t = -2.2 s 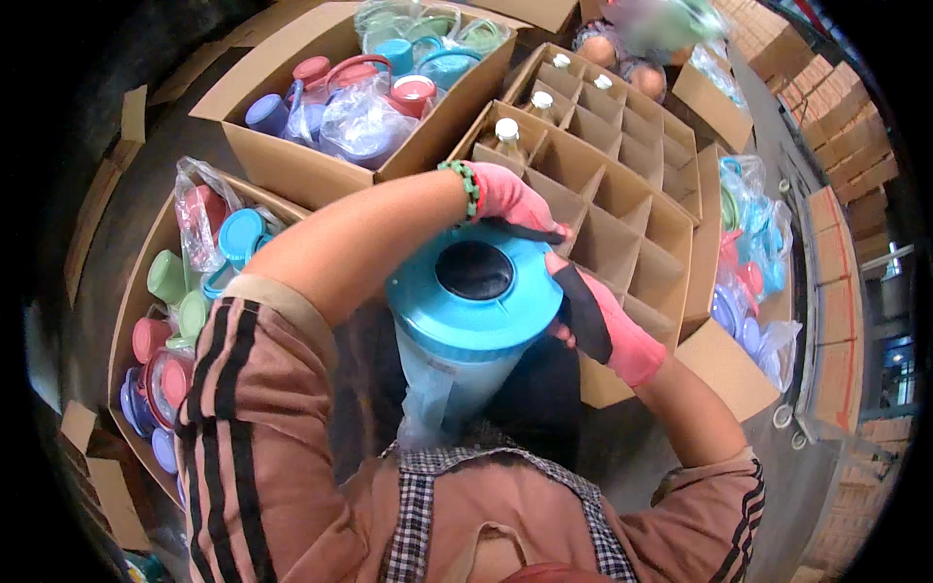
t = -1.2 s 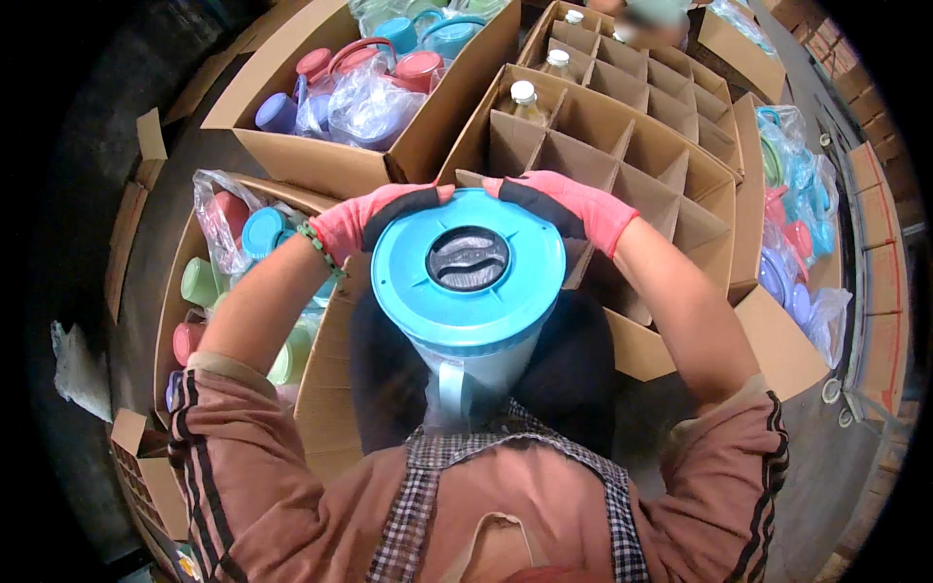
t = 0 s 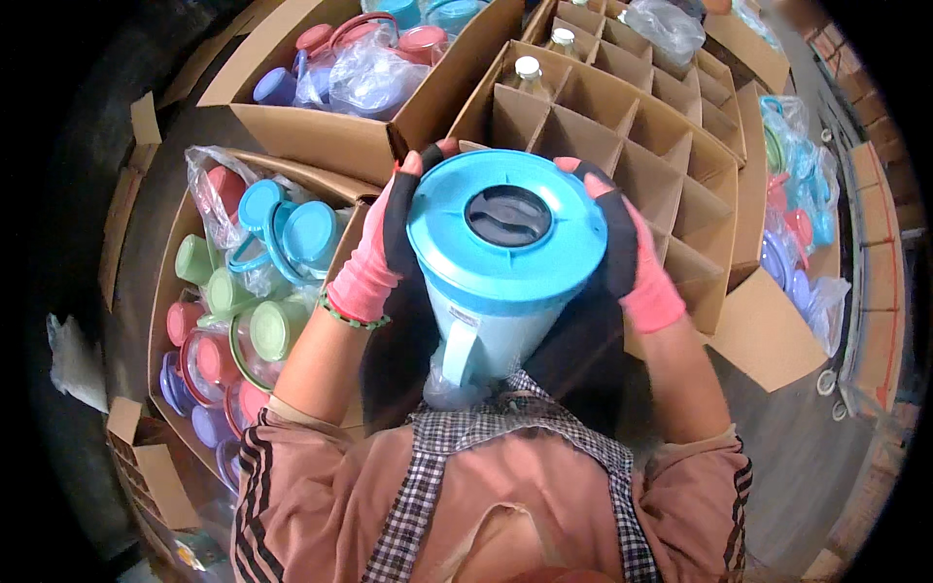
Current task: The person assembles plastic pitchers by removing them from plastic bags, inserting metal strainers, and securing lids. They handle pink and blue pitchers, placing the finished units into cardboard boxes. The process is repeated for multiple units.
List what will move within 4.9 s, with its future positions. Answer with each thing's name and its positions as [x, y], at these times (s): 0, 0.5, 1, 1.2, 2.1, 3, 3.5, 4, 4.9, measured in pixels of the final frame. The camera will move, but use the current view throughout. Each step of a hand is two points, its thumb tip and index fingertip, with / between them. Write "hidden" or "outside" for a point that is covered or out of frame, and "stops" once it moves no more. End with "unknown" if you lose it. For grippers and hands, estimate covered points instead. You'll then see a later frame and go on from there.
light blue plastic pitcher body: [493, 321] [476, 309] [471, 305] [483, 310] [507, 288] [518, 309] [496, 302] [518, 300] [541, 265]
blue screw lid with black center: [507, 224] [531, 230] [533, 228] [541, 232] [450, 230] [468, 238] [473, 218] [505, 213] [498, 196]
clear plastic bag (blue pitcher's wrapper): [452, 386] [440, 385] [435, 379] [439, 376] [505, 345] [502, 358] [477, 372] [493, 358] [485, 349]
left hand: [424, 162]/[455, 156] [455, 178]/[443, 215] [443, 180]/[454, 209] [461, 171]/[477, 190] [444, 118]/[457, 141] [541, 196]/[551, 184] [460, 208]/[480, 186] [513, 269]/[523, 183] [523, 301]/[505, 232]
right hand: [600, 166]/[564, 165] [478, 135]/[503, 179] [538, 141]/[538, 172] [546, 149]/[537, 175] [540, 265]/[511, 247] [553, 209]/[555, 278] [541, 158]/[502, 149] [536, 161]/[497, 155] [564, 182]/[544, 132]

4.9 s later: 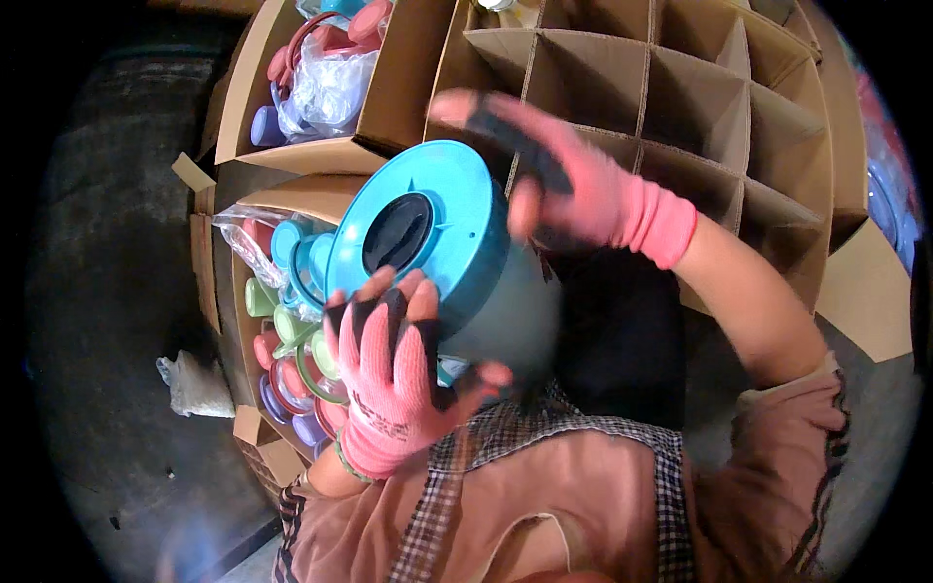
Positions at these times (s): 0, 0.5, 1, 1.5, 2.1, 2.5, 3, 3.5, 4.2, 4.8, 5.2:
light blue plastic pitcher body: [496, 309] [486, 332] [510, 317] [512, 336] [495, 356] [477, 369] [501, 347] [479, 365] [510, 303] [532, 321] [482, 308]
blue screw lid with black center: [411, 238] [440, 220] [504, 183] [543, 216] [534, 250] [515, 252] [548, 231] [525, 243] [516, 211] [621, 157] [415, 209]
clear plastic bag (blue pitcher's wrapper): [445, 413] [443, 406] [461, 408] [453, 405] [441, 410] [411, 429] [453, 417] [439, 427] [495, 413] [138, 325] [262, 404]
left hand: [483, 356]/[419, 293] [379, 330]/[390, 299] [352, 212]/[383, 206] [412, 166]/[449, 171] [407, 188]/[439, 207] [358, 308]/[339, 233] [376, 264]/[409, 168] [380, 295]/[388, 212] [500, 425]/[478, 350] [153, 387]/[138, 377] [329, 469]/[317, 487]
right hand: [495, 184]/[453, 111] [497, 163]/[478, 171] [430, 137]/[481, 151] [414, 144]/[474, 182] [406, 173]/[427, 190] [428, 164]/[427, 152] [474, 271]/[491, 234] [450, 306]/[433, 288] [472, 386]/[487, 367] [565, 427]/[569, 407] [490, 494]/[512, 435]

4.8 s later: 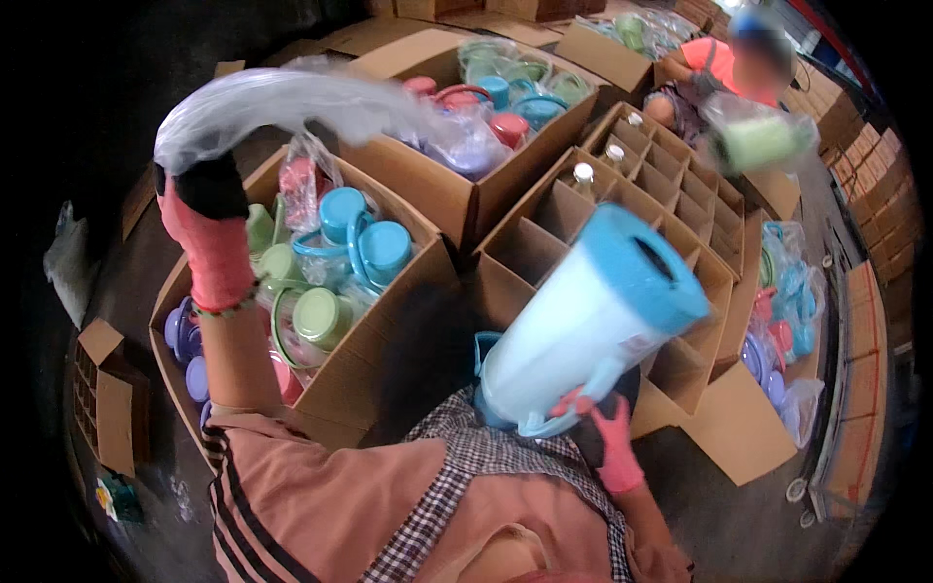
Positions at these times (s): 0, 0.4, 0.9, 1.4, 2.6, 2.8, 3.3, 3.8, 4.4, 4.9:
light blue plastic pitcher body: [569, 332] [528, 322] [528, 322] [528, 322] [528, 322] [528, 322] [528, 322] [528, 322] [528, 322] [537, 302]
blue screw lid with black center: [646, 265] [547, 244] [547, 244] [547, 244] [547, 244] [547, 244] [547, 244] [547, 244] [547, 244] [563, 237]
clear plastic bag (blue pitcher's wrapper): [299, 105] [516, 249] [602, 257] [651, 243] [657, 155] [587, 133] [544, 184] [539, 192] [541, 324] [547, 292]
left hand: [217, 157]/[212, 132] [437, 356]/[436, 360] [457, 259]/[468, 233] [538, 245]/[536, 195] [550, 206]/[556, 186] [486, 160]/[493, 145] [477, 213]/[485, 214] [477, 221]/[481, 218] [455, 398]/[463, 392] [453, 411]/[457, 385]
right hand: [573, 403]/[569, 397] [579, 392]/[579, 368] [618, 352]/[642, 310] [727, 278]/[680, 244] [689, 185]/[691, 176] [655, 187]/[642, 176] [587, 211]/[589, 212] [585, 229]/[588, 218] [560, 441]/[548, 428] [540, 376]/[538, 370]

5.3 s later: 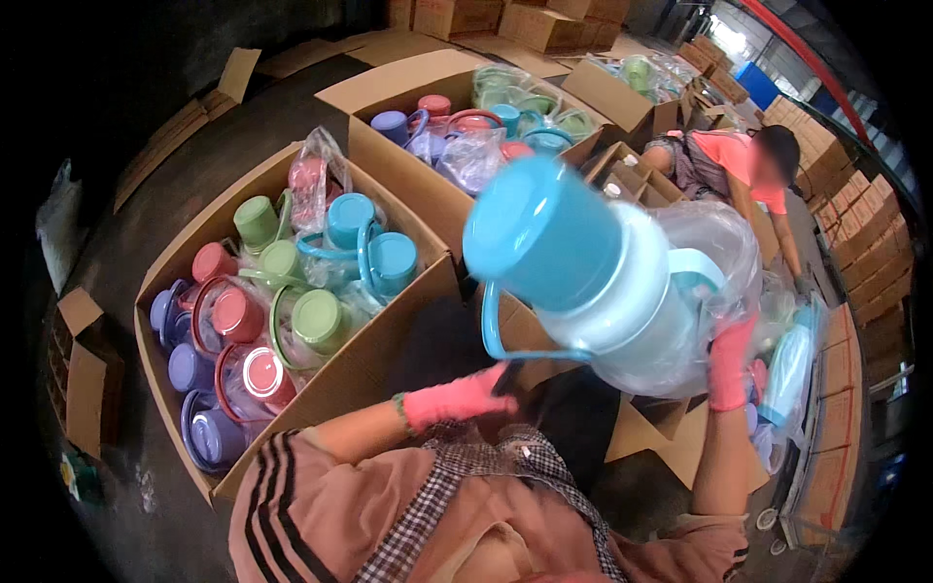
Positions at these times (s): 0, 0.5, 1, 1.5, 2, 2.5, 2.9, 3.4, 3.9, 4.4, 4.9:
light blue plastic pitcher body: [620, 299] [568, 353] [596, 374] [592, 358] [584, 357] [577, 345] [570, 141] [327, 130] [319, 194] stops
clear plastic bag (blue pitcher's wrapper): [685, 306] [550, 380] [557, 380] [552, 375] [538, 377] [527, 370] [540, 155] [312, 153] [310, 205] hidden hidden
pink plastic pitcher body: [312, 181] [312, 181] [315, 178] [316, 180] [316, 180] [314, 181] [225, 192] [209, 302] [204, 305] [296, 128] [522, 352]
clear plastic bag (pink pitcher's wrapper): [316, 166] [316, 166] [320, 162] [319, 175] [319, 175] [324, 172] [208, 184] [188, 310] [178, 310] [316, 67] [590, 297]
coral pink screw lid with black center: hidden hidden hidden hidden hidden hidden [313, 162] [276, 204] [262, 217] hidden hidden
left hand: [515, 399]/[522, 361] [541, 363]/[538, 261] [321, 194]/[313, 179] [283, 215]/[275, 196] [262, 214]/[250, 208] [297, 191]/[297, 186] [133, 253]/[124, 247] [146, 452]/[139, 440] [141, 442]/[135, 431] [236, 120]/[213, 72] [516, 263]/[524, 190]
right hand: [704, 312]/[730, 290] [590, 391]/[621, 349] [589, 381]/[614, 341] [586, 372]/[608, 333] [583, 360]/[603, 322] [574, 346]/[590, 305] [529, 281]/[536, 233] [320, 172]/[335, 161] [312, 256]/[324, 247] [413, 250]/[474, 151] [538, 382]/[563, 345]

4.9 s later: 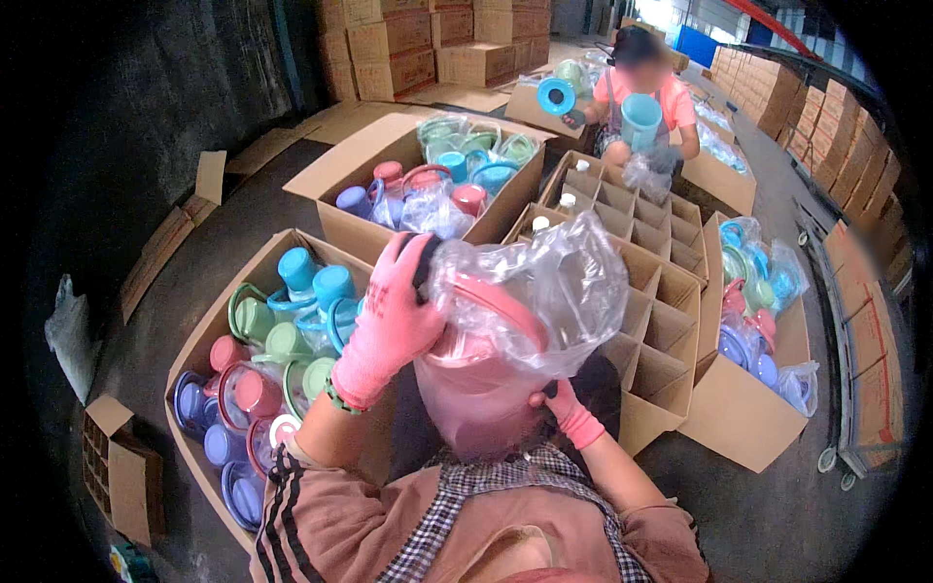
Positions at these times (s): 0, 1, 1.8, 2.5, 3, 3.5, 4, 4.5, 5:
pink plastic pitcher body: [481, 372] [505, 379] [543, 341] [530, 307] [479, 363] [481, 378] [487, 381] [503, 364] [503, 364]
clear plastic bag (pink pitcher's wrapper): [525, 306] [484, 428] [483, 376] [488, 431] [464, 450] [479, 452] [484, 450] stops
coral pink screw lid with black center: hidden hidden [430, 350] [557, 192] [490, 287] [490, 289] [485, 267] [486, 223] [469, 229]
left hand: [429, 298]/[417, 239] [486, 466]/[488, 438] [475, 412]/[481, 396] [481, 472]/[497, 464] [397, 302]/[398, 289] [452, 259]/[461, 254] [475, 298]/[464, 237] [478, 240]/[472, 224] [467, 242]/[459, 236]
right hand: [518, 397]/[534, 357] [591, 354]/[613, 258] [557, 391]/[542, 367] [518, 389]/[545, 360] [500, 423]/[504, 404] [527, 278]/[530, 268] [537, 247]/[521, 247] [495, 251]/[493, 207] [534, 207]/[548, 194]

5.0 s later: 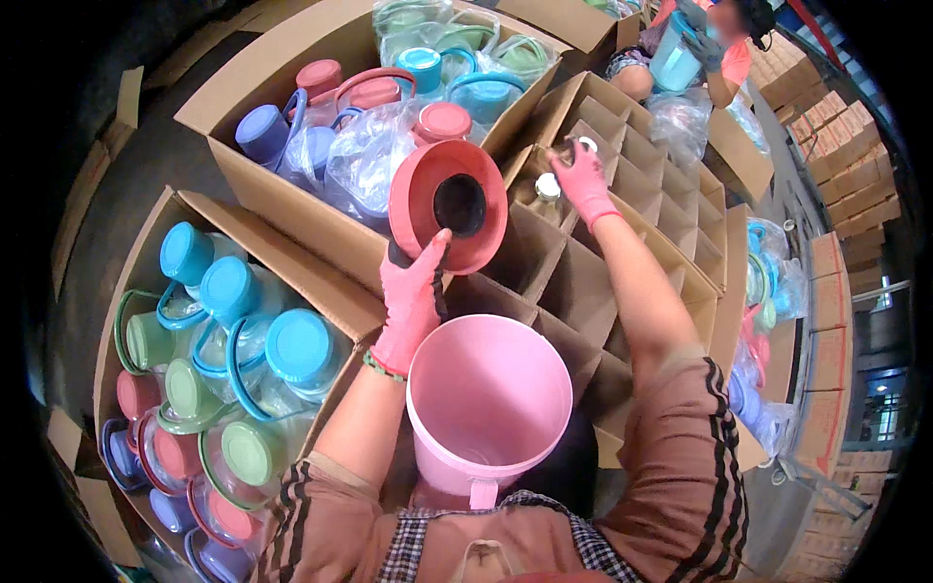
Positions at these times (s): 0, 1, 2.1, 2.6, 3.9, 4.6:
pink plastic pitcher body: [485, 415] [485, 415] [485, 415] [485, 415] [497, 485] [510, 466]
coral pink screw lid with black center: [449, 207] [359, 211] [330, 350] [376, 313] [528, 493] [531, 305]
shiny silver flask insert: [544, 201] [648, 173] [516, 351] [509, 381] stops
left hand: [446, 237]/[430, 216] [337, 237]/[371, 203] [385, 340]/[411, 302] [281, 365]/[274, 325] [490, 566]/[464, 553] [490, 363]/[500, 261]
right hand: [548, 154]/[570, 138] [768, 181]/[763, 184] [554, 385]/[555, 320] [608, 398]/[613, 318] [577, 498]/[537, 436] [627, 249]/[580, 245]

